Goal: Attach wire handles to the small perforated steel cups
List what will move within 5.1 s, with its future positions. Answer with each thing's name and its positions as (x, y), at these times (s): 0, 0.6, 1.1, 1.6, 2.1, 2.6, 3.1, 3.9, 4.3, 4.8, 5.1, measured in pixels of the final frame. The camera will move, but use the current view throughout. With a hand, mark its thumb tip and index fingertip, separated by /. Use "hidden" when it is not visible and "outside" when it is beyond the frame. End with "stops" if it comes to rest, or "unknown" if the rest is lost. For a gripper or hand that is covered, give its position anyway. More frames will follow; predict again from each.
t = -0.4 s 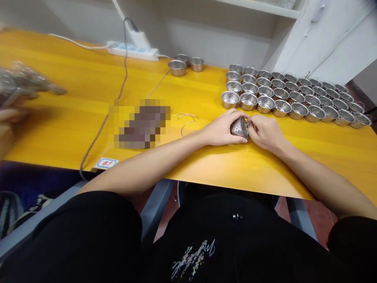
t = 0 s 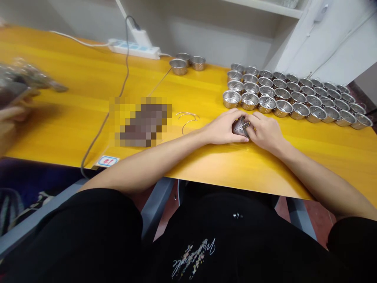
small perforated steel cup: (240, 127) (240, 126) (240, 125) (240, 125) (240, 125) (240, 126) (242, 128) (214, 56) (223, 68) stops
left hand: (247, 141)/(248, 121) (246, 140)/(248, 122) (247, 140)/(247, 122) (247, 139)/(248, 122) (246, 139)/(249, 121) (247, 140)/(249, 121) (246, 143)/(249, 121) (221, 67)/(213, 51) (238, 71)/(225, 58) (207, 61)/(198, 54) (207, 68)/(203, 69)
right hand: (250, 126)/(245, 121) (248, 124)/(243, 121) (248, 124)/(244, 121) (247, 125)/(243, 122) (247, 125)/(242, 122) (249, 125)/(244, 123) (250, 126)/(242, 126) (246, 127)/(242, 128) (247, 128)/(241, 131) stops

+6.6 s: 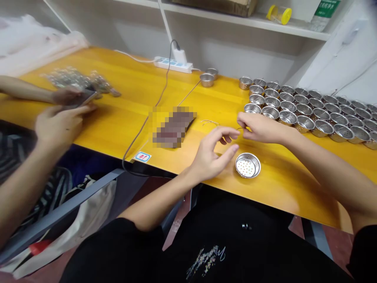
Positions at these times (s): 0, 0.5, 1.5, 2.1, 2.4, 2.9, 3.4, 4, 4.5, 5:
small perforated steel cup: (248, 166) (248, 166) (251, 136) (251, 132) (250, 132) (250, 133) (253, 138) (255, 139) (255, 139) (252, 135)
thin curved wire handle: (239, 130) (261, 134) (264, 126) (262, 132) (260, 132) stops
left hand: (240, 148)/(242, 137) (264, 137)/(257, 136) (249, 149)/(253, 129) (249, 145)/(255, 126) (248, 145)/(254, 125) (250, 146)/(255, 125) (253, 151)/(256, 132) (254, 152)/(255, 132) (255, 153)/(255, 133) (252, 147)/(253, 127)
right hand: (244, 132)/(240, 128) (262, 138)/(261, 138) (270, 126)/(265, 125) (263, 134)/(259, 135) (261, 136)/(256, 136) (263, 135)/(258, 140) (257, 139)/(269, 147) (256, 139)/(270, 146) (256, 139)/(270, 146) (261, 138)/(260, 138)

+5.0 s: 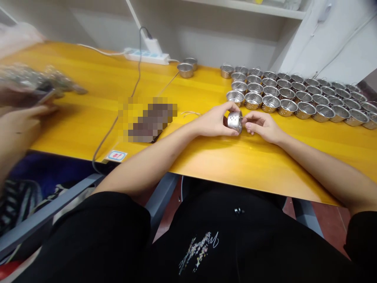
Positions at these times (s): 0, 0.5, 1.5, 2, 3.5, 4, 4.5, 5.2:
small perforated steel cup: (234, 121) (217, 79) (223, 76) stops
small perforated steel cup: (186, 70) (186, 70) (197, 84) (204, 94) (229, 150) stops
thin curved wire handle: (190, 112) (190, 112) (190, 112) (190, 112) hidden (197, 115) (194, 114) (249, 135)
left hand: (236, 135)/(236, 114) (230, 81)/(218, 74) (203, 72)/(188, 55) (204, 109)/(202, 106) (223, 166)/(234, 153) (223, 168)/(234, 152) (224, 166)/(234, 149) (225, 171)/(236, 139)
right hand: (243, 124)/(245, 125) (240, 131)/(238, 131) (240, 131)/(237, 134) (235, 129)/(233, 128) (194, 115)/(192, 118) (194, 112)/(188, 113) (186, 110)/(188, 110) (244, 127)/(246, 128)

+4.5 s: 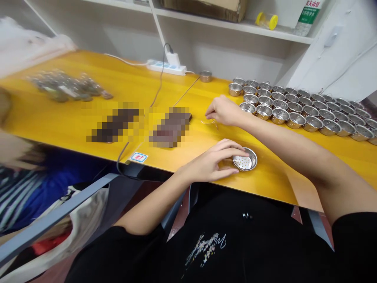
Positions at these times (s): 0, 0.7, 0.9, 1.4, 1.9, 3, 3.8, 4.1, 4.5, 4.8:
small perforated steel cup: (244, 160) (245, 159) (245, 159) (245, 159) (245, 159) (255, 126) (259, 133) stops
thin curved wire handle: (209, 122) (261, 145) (276, 147) (279, 146) (273, 148) (271, 132) (266, 140) stops
left hand: (238, 173)/(249, 157) (239, 177)/(250, 148) (243, 182)/(244, 133) (242, 171)/(242, 132) (245, 177)/(243, 132) (251, 138)/(260, 119) (250, 144)/(264, 127) (252, 144)/(265, 128) stops
right hand: (202, 119)/(203, 118) (257, 137)/(257, 138) (283, 142)/(284, 141) (287, 143)/(286, 142) (283, 146)/(282, 145) (278, 135)/(273, 138) (267, 139)/(268, 149) (270, 142)/(269, 151) (268, 141)/(269, 152) (266, 140)/(269, 151)

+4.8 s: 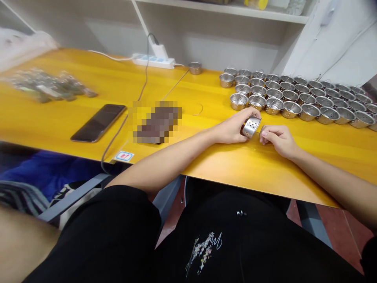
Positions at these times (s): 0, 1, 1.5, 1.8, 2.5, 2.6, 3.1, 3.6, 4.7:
small perforated steel cup: (251, 127) (253, 133) (255, 134) (255, 134) (257, 133) (258, 132) (253, 124) (254, 127) (254, 130)
left hand: (245, 138)/(258, 121) (248, 141)/(261, 128) (247, 141)/(262, 129) (247, 141)/(262, 129) (253, 143)/(271, 125) (255, 144)/(272, 124) (260, 142)/(265, 113) (259, 144)/(266, 117) (255, 144)/(267, 122)
right hand: (258, 132)/(262, 143) (261, 135)/(273, 145) (255, 139)/(269, 149) (258, 139)/(270, 148) (265, 131)/(265, 141) (267, 129)/(266, 136) (260, 132)/(261, 132) (258, 136)/(257, 138) (255, 138)/(262, 146)

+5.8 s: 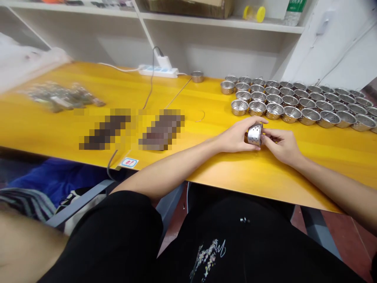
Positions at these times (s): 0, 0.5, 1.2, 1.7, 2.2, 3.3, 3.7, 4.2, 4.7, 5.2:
small perforated steel cup: (255, 134) (257, 138) (254, 132) (244, 101) (218, 93) (223, 93) stops
small perforated steel cup: (197, 76) (197, 76) (197, 76) (197, 76) (197, 76) (197, 76) (197, 76) (207, 85) (213, 97) (228, 112)
left hand: (261, 151)/(268, 125) (258, 152)/(270, 130) (260, 147)/(265, 122) (252, 116)/(243, 88) (223, 98)/(211, 82) (197, 94)/(186, 80) (221, 83)/(209, 79) (222, 90)/(211, 87) (206, 92)/(206, 81) (226, 94)/(224, 91)
right hand: (259, 137)/(257, 139) (254, 149)/(259, 151) (262, 133)/(265, 134) (269, 128)/(265, 128) (259, 140)/(256, 139) (257, 144)/(253, 144) (255, 143)/(252, 145) (255, 146)/(251, 148) (256, 147)/(250, 149) (257, 140)/(255, 140)

